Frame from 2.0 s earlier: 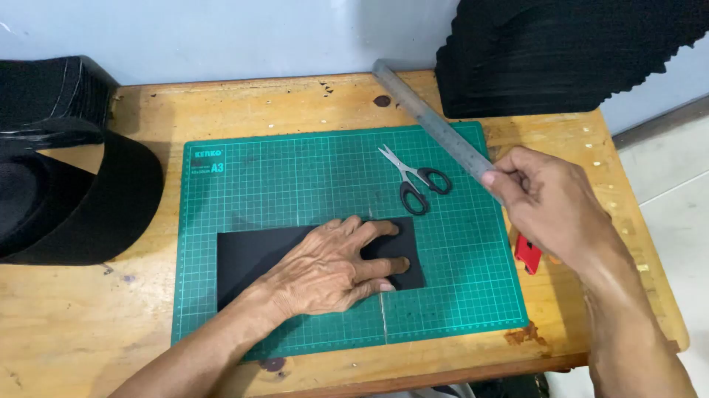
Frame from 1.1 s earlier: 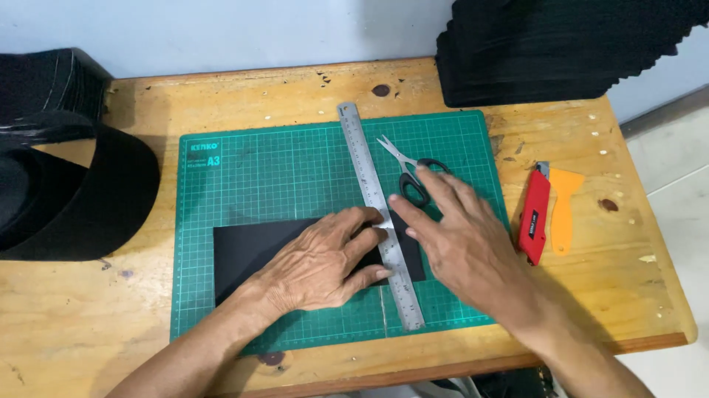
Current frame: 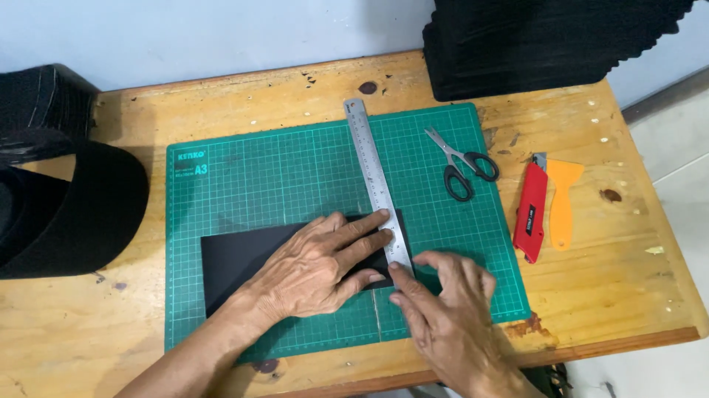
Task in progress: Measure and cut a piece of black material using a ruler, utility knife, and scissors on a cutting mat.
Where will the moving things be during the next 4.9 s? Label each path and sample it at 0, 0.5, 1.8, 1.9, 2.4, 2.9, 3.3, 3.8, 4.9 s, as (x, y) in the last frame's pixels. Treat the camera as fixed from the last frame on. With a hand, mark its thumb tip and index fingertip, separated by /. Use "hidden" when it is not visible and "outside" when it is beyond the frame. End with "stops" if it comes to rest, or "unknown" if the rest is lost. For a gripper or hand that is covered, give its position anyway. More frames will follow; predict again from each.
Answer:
right hand: (394, 299)/(389, 270) (389, 330)/(399, 313) (395, 330)/(408, 316) (394, 329)/(407, 317) (391, 329)/(404, 317) (393, 328)/(408, 320) stops

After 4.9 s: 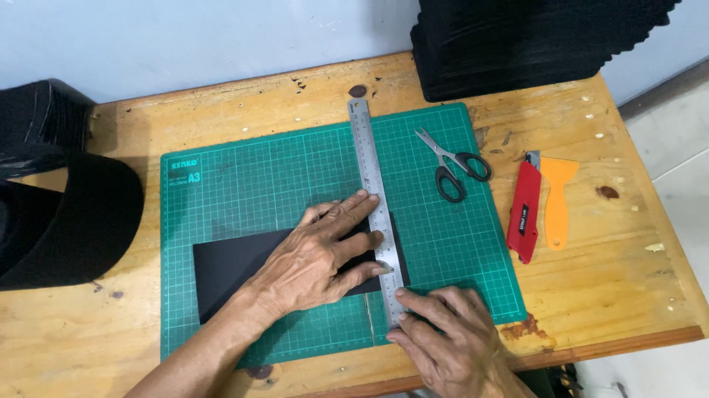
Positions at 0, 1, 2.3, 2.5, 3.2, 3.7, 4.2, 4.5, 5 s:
left hand: (381, 271)/(381, 245) (385, 284)/(383, 239) stops
right hand: (385, 332)/(402, 323) (402, 330)/(419, 311) (399, 331)/(415, 318) (398, 330)/(415, 318) (404, 329)/(413, 319) (404, 332)/(405, 316) (402, 330)/(408, 319) (399, 338)/(410, 327) (401, 343)/(409, 334)

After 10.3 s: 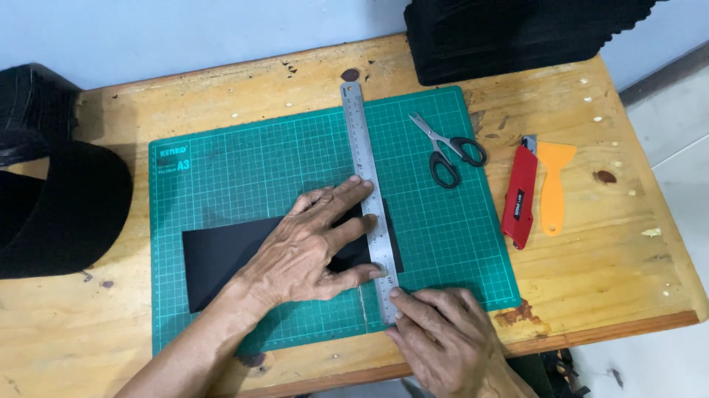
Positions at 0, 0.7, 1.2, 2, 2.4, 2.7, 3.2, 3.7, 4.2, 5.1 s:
right hand: (385, 328)/(399, 320) (385, 328)/(399, 320) (386, 330)/(400, 322) (424, 312)/(415, 300) (407, 320)/(402, 312) (391, 326)/(401, 310) stops

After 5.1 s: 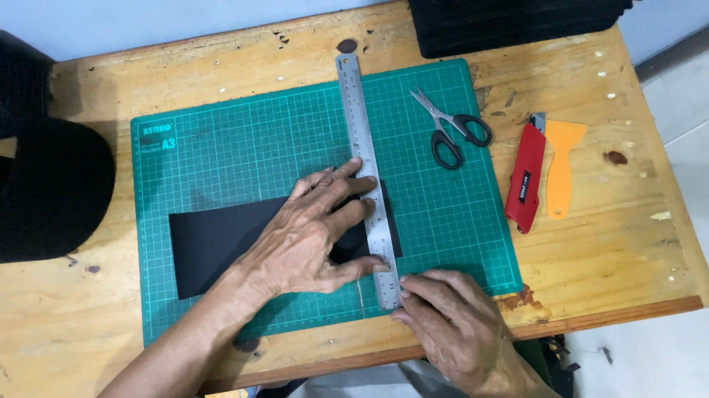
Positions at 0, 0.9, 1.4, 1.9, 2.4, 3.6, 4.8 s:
red utility knife: (526, 174) (526, 174) (526, 174) (523, 175) (537, 214) (404, 254) (426, 319)
right hand: (392, 311)/(403, 298) (392, 315)/(409, 287) (446, 276)/(443, 255) (554, 196)/(507, 182) (557, 208)/(563, 190) (396, 252)/(389, 222) (403, 311)/(403, 272)

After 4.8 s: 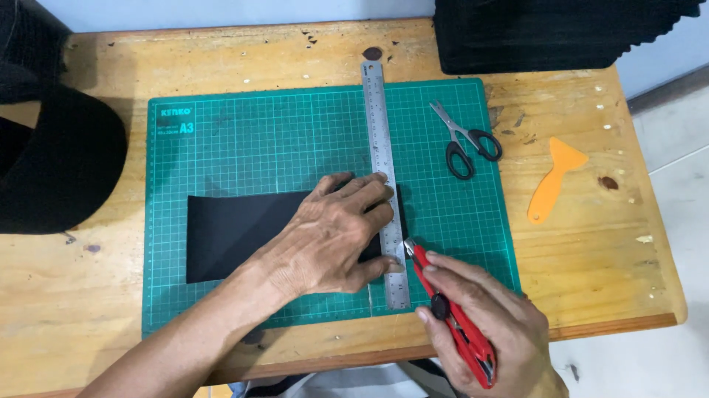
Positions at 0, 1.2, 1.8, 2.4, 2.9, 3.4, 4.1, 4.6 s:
red utility knife: (452, 313) (452, 243) (433, 241) (434, 280) (442, 324) (452, 328) (440, 230) (430, 262)
right hand: (422, 307)/(426, 269) (425, 240)/(431, 202) (410, 239)/(411, 202) (411, 272)/(407, 235) (420, 317)/(415, 274) (428, 329)/(423, 281) (413, 229)/(418, 191) (408, 261)/(406, 222)

